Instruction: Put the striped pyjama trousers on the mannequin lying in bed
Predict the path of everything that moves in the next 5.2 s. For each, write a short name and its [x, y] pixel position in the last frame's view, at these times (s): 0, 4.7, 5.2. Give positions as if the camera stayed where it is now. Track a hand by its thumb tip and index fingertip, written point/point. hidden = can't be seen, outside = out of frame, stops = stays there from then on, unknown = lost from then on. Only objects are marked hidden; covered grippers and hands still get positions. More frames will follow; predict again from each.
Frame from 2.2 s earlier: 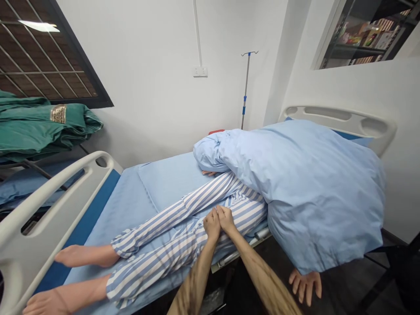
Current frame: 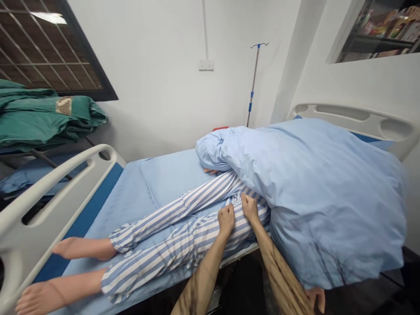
left hand: [231, 203]/[232, 215] [156, 236]/[156, 246] [162, 231]/[163, 241]
right hand: [242, 192]/[243, 203] [158, 232]/[160, 243] [161, 228]/[163, 239]

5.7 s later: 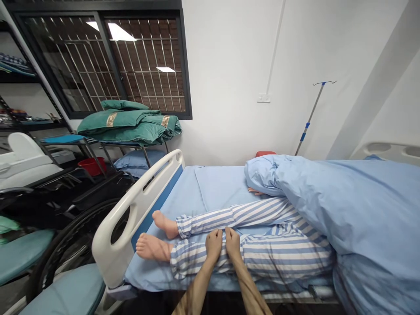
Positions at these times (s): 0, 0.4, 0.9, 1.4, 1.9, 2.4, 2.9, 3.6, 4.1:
left hand: [220, 231]/[220, 240] [230, 231]/[229, 242] [230, 227]/[232, 240] [246, 232]/[252, 244] [248, 225]/[252, 239] [259, 232]/[261, 246] [265, 222]/[272, 236] [271, 230]/[273, 242] [283, 232]/[284, 240]
right hand: [226, 227]/[225, 239] [233, 224]/[233, 235] [245, 229]/[246, 241] [254, 222]/[254, 235] [259, 226]/[260, 239] [266, 221]/[269, 234] [275, 223]/[275, 235] [287, 223]/[289, 235] [288, 225]/[289, 236]

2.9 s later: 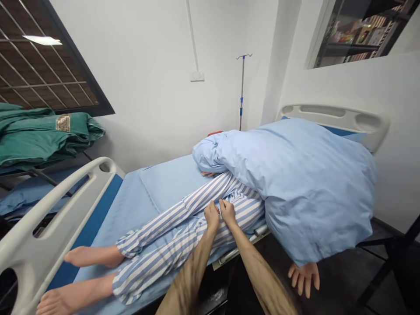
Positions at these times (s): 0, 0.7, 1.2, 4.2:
mannequin's right leg in striped pyjamas: [164, 221] [164, 221] [164, 221] [176, 216]
left hand: [210, 201]/[217, 211] [217, 205]/[221, 214] [227, 202]/[229, 209] unknown
right hand: [219, 198]/[221, 208] [228, 194]/[231, 203] [229, 195]/[232, 204] [124, 259]/[125, 249]

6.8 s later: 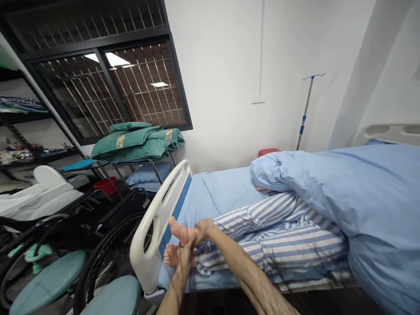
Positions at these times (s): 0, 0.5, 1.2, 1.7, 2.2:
mannequin's right leg in striped pyjamas: [230, 224] [242, 193] [254, 185] [232, 226] [240, 207]
right hand: [197, 244]/[198, 237] [204, 188]/[207, 184] [218, 169]/[219, 165] [197, 249]/[198, 239] [197, 215]/[201, 206]

